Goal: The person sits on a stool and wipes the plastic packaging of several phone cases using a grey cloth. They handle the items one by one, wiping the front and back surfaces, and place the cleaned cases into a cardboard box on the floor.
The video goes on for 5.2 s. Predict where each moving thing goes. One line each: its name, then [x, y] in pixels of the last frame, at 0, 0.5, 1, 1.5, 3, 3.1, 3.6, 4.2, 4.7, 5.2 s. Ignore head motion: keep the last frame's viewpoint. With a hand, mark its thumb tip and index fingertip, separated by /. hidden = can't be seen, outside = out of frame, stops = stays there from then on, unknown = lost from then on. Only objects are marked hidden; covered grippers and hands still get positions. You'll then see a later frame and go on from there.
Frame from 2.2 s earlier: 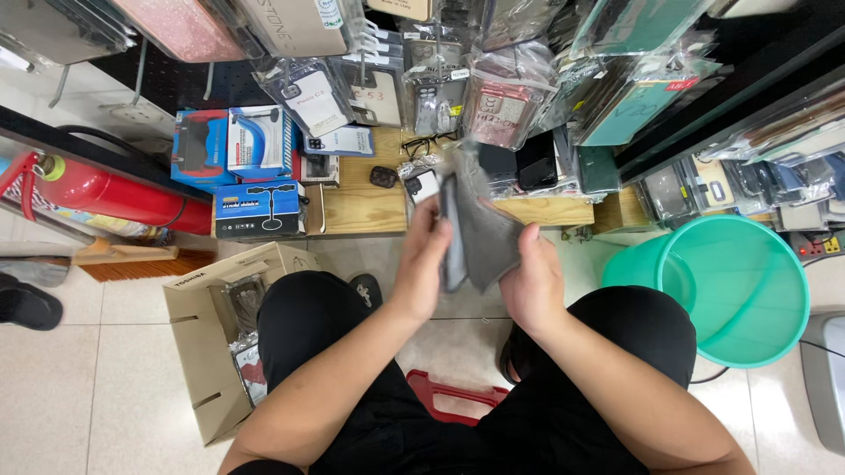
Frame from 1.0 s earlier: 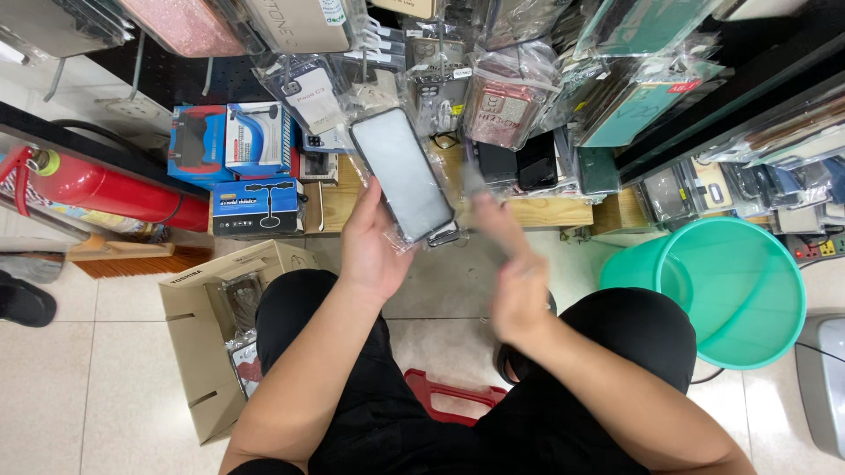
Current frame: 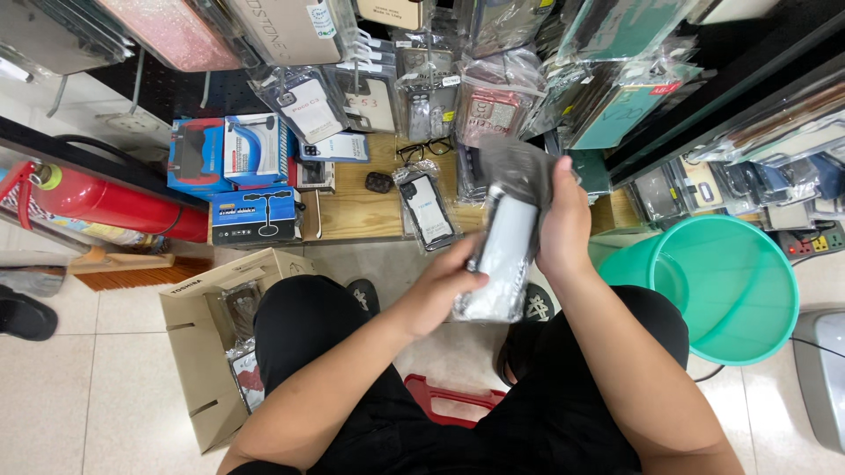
grey cleaning cloth: [520, 174] [499, 200] [532, 209] [523, 206] [531, 287] [510, 284] [451, 275] [475, 286] [535, 287] [566, 269]
bagged dark-rimmed phone case: [503, 248] [469, 244] [420, 194] [341, 365] [234, 313] [228, 308] [241, 309] stops
left hand: [491, 277]/[498, 231] [463, 257]/[473, 226] [427, 210]/[413, 173] [361, 341]/[370, 274] [248, 319]/[206, 306] [236, 321]/[199, 302] [262, 326]/[238, 319] [291, 354]/[272, 340] [326, 290]/[320, 267] [434, 195]/[416, 190]
right hand: [549, 146]/[531, 163] [486, 254]/[460, 194] [564, 172]/[562, 199] [553, 174]/[560, 179] [550, 254]/[551, 276] [524, 250]/[527, 271] [457, 251]/[456, 282] [475, 272]/[482, 285] [585, 262]/[567, 284] [627, 265]/[609, 288]

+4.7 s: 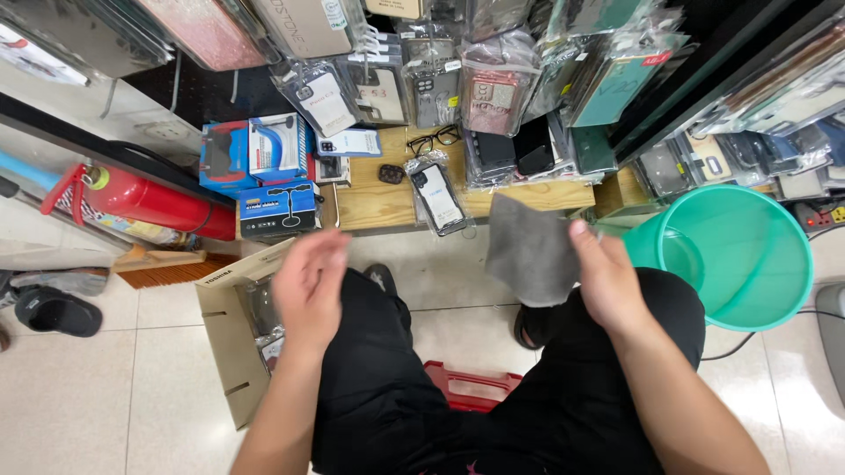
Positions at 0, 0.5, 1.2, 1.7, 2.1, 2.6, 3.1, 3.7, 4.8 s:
grey cleaning cloth: [532, 249] [565, 238] [551, 225] [547, 235] [545, 238] [558, 223] [460, 123] [508, 62] [484, 130]
bagged black-rimmed phone case with white F62/M62 insert: [437, 195] [437, 195] [443, 197] [446, 194] [448, 195] [461, 193] [429, 81] [478, 157] [468, 207]
left hand: [340, 251]/[334, 232] [440, 182]/[423, 179] [441, 218]/[440, 225] [448, 222]/[443, 227] [462, 219]/[457, 224] [466, 206]/[461, 210] [448, 161]/[443, 114] [465, 212]/[473, 142] [449, 157]/[482, 160]
right hand: [576, 221]/[562, 245] [622, 229]/[606, 253] [590, 215]/[570, 220] [590, 227]/[586, 266] [579, 228]/[581, 268] [600, 208]/[579, 243] [468, 163]/[446, 131] [471, 128]/[468, 59] [451, 185]/[449, 116]

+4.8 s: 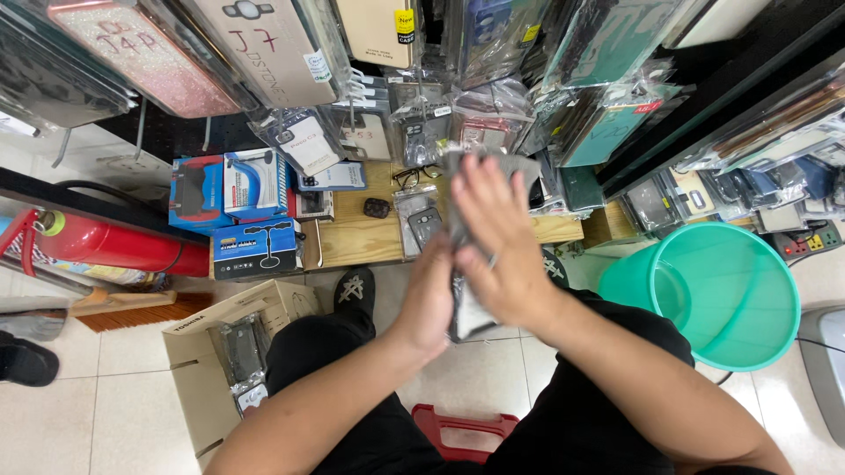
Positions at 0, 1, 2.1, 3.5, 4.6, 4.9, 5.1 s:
grey cleaning cloth: [488, 198] [514, 230] [452, 239] [472, 266] [504, 255] [475, 279] [477, 277]
bagged black-rimmed phone case with white F62/M62 insert: [470, 270] [427, 208] [439, 201] [376, 190] [433, 242] [414, 222] [417, 222]
left hand: [452, 225]/[486, 227] [399, 184]/[422, 182] [401, 199]/[430, 189] [325, 195]/[343, 160] [495, 227]/[469, 220] [464, 230]/[440, 209] [468, 225]/[445, 205]
right hand: [455, 257]/[450, 180] [572, 193]/[505, 177] [435, 309]/[419, 239] [507, 222]/[471, 216] [535, 205]/[491, 197] [492, 224]/[471, 233] [496, 217]/[473, 224]

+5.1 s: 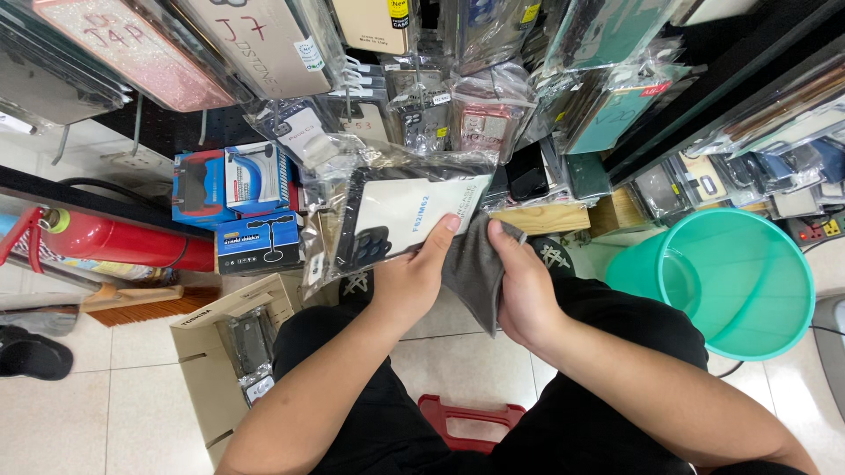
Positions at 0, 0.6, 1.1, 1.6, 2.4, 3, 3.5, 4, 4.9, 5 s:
grey cleaning cloth: [474, 270] [490, 262] [483, 239] [493, 234] [523, 199] [506, 224] [538, 202] [489, 200] [450, 232] [453, 230]
bagged black-rimmed phone case with white F62/M62 insert: [412, 215] [425, 225] [373, 173] [433, 209] [444, 207] [462, 226] [479, 237] [478, 258] [403, 175] [390, 170]
left hand: [464, 218]/[440, 198] [484, 230]/[457, 203] [417, 198]/[394, 177] [469, 240]/[469, 219] [471, 230]/[461, 199] [484, 250]/[485, 223] [490, 259]/[497, 240] [501, 284]/[499, 245] [367, 168]/[400, 169] [347, 152]/[386, 153]
right hand: [492, 210]/[470, 217] [503, 206]/[476, 210] [492, 194]/[484, 218] [494, 246]/[482, 191] [544, 196]/[515, 156] [510, 233]/[489, 179] [561, 185]/[534, 142] [470, 251]/[454, 190] [435, 311]/[416, 278] [441, 307]/[424, 281]

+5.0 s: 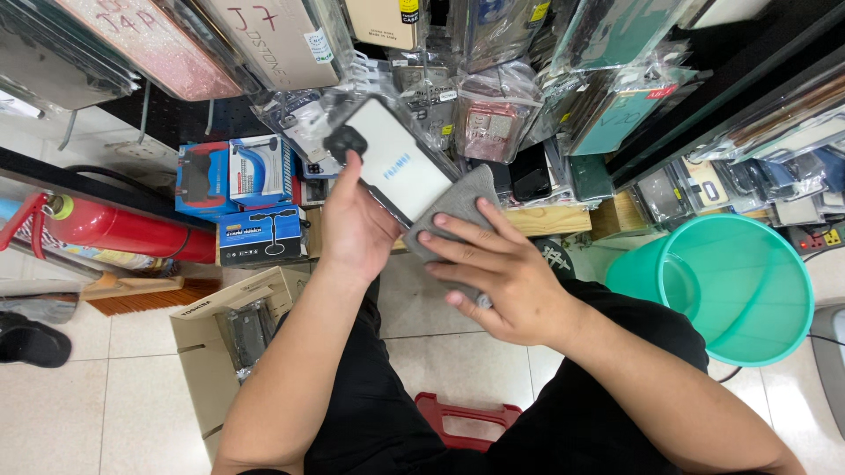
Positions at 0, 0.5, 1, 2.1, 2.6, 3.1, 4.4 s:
grey cleaning cloth: [458, 224] [519, 236] [530, 233] [475, 263] [473, 228] [487, 207] [484, 228]
bagged black-rimmed phone case with white F62/M62 insert: [396, 164] [429, 170] [444, 183] [414, 172] [428, 173] [471, 243] [463, 276]
left hand: [355, 145]/[393, 147] [441, 195]/[430, 165] [459, 209]/[459, 180] [436, 198]/[437, 188] [416, 189]/[420, 162] [468, 229]/[482, 253] [463, 235]/[455, 183]
right hand: [444, 301]/[428, 274] [564, 171]/[517, 158] [578, 169]/[529, 148] [492, 199]/[474, 215] [430, 301]/[420, 245] [473, 233]/[469, 180] [497, 258]/[479, 201]

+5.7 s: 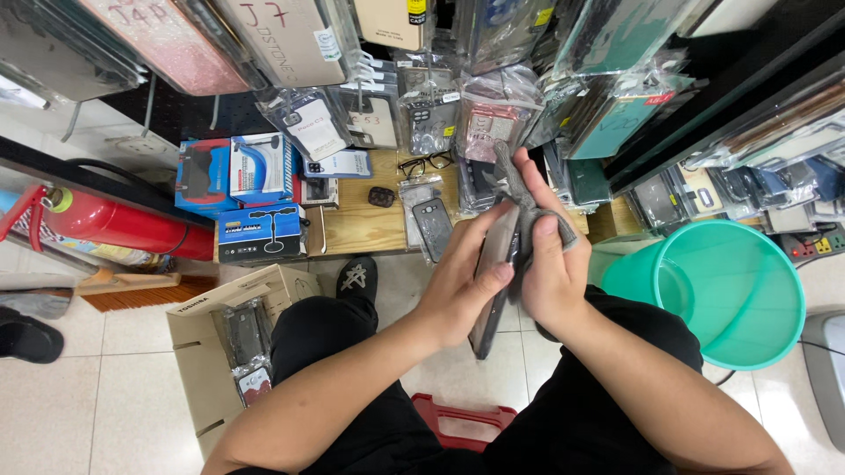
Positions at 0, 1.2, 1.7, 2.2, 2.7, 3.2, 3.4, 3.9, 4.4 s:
grey cleaning cloth: [526, 205] [518, 203] [454, 225] [506, 187] [470, 227] [477, 232] [489, 218] [482, 227] [543, 214]
bagged black-rimmed phone case with white F62/M62 insert: [494, 277] [489, 269] [427, 188] [482, 273] [472, 269] [462, 265] [458, 264] [446, 258] [467, 253]
left hand: [512, 266]/[503, 195] [496, 248]/[511, 206] [400, 167]/[447, 175] [490, 248]/[515, 226] [470, 273]/[495, 252] [482, 261]/[499, 231] [478, 259]/[495, 225] [474, 265]/[501, 231] [483, 250]/[491, 190]
right hand: [550, 214]/[529, 164] [521, 206]/[504, 162] [437, 321]/[418, 261] [497, 239]/[487, 176] [472, 307]/[436, 254] [472, 313]/[435, 260] [515, 271]/[472, 239] [504, 285]/[463, 251] [572, 199]/[523, 179]

